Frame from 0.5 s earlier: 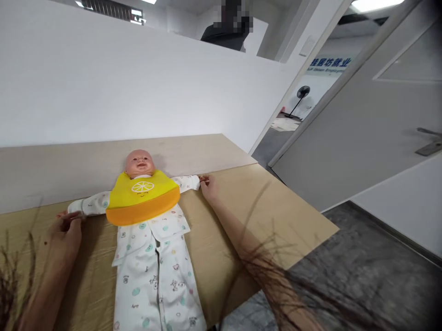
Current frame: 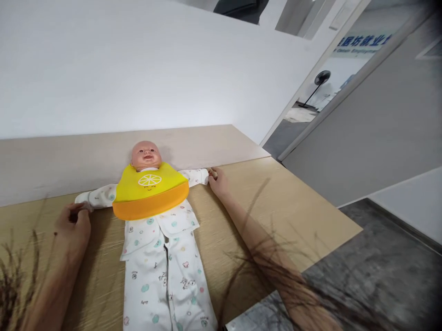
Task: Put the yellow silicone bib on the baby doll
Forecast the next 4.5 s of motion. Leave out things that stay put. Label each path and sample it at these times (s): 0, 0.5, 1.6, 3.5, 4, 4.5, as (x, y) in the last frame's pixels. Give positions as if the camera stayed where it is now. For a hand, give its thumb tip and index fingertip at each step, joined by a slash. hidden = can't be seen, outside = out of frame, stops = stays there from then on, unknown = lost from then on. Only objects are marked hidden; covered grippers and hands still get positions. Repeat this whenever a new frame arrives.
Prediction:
baby doll in white patterned pajamas: (157, 221) (157, 221) (157, 221) (159, 223) (159, 230) (166, 259)
yellow silicone bib: (150, 188) (150, 188) (150, 188) (152, 190) (154, 196) (159, 216)
left hand: (85, 210)/(84, 203) (74, 204)/(66, 197) (75, 204)/(78, 197) (135, 158)/(140, 163) (131, 163)/(136, 162) (133, 176)/(136, 174)
right hand: (211, 177)/(210, 169) (211, 175)/(206, 171) (210, 173)/(210, 172) (163, 156)/(159, 160) (167, 159)/(162, 159) (173, 171)/(167, 171)

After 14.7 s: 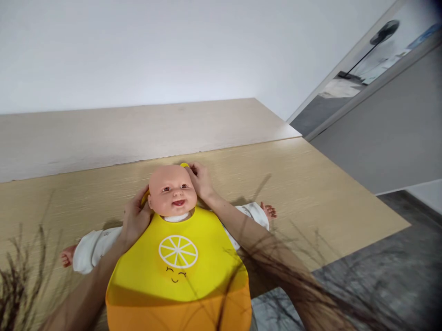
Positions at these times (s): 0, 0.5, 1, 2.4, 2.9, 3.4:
yellow silicone bib: (178, 267) (177, 267) (178, 267) (181, 273) (182, 277) (213, 271)
right hand: (185, 166)/(185, 171) (185, 166)/(185, 170) (184, 167)/(190, 168) (145, 240)/(144, 222) (146, 242)/(144, 223) (235, 184)/(236, 174)

